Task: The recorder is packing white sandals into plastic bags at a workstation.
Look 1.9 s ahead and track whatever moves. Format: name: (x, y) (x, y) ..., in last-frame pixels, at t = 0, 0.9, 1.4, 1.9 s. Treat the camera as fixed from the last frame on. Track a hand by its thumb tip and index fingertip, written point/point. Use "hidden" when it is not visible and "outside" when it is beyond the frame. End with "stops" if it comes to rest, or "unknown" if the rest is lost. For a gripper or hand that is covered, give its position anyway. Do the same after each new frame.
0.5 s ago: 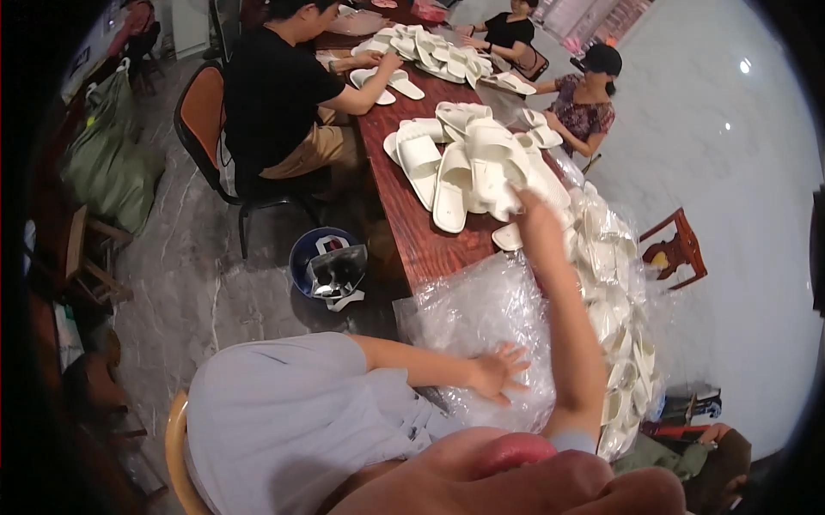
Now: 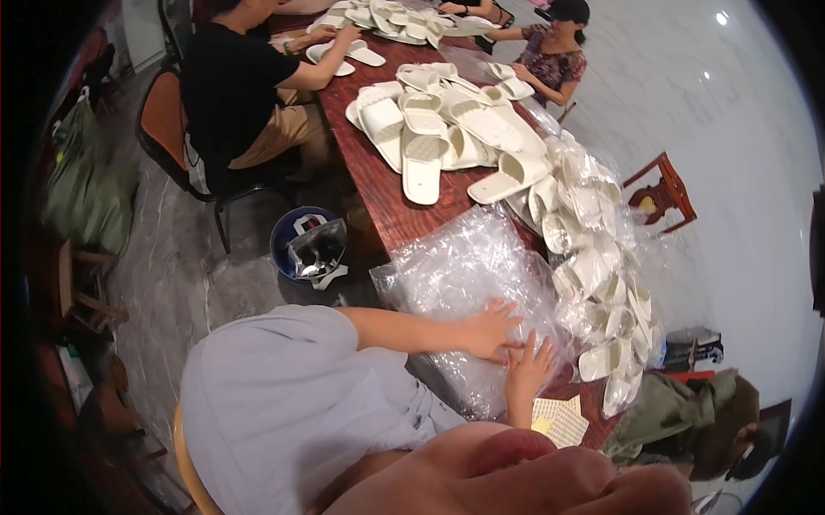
left hand: (506, 366)/(529, 347) (496, 349)/(522, 343) (492, 346)/(514, 337) (493, 353)/(517, 343)
right hand: (507, 354)/(530, 332) (502, 355)/(524, 343) (595, 335)/(602, 326) (602, 335)/(606, 336)

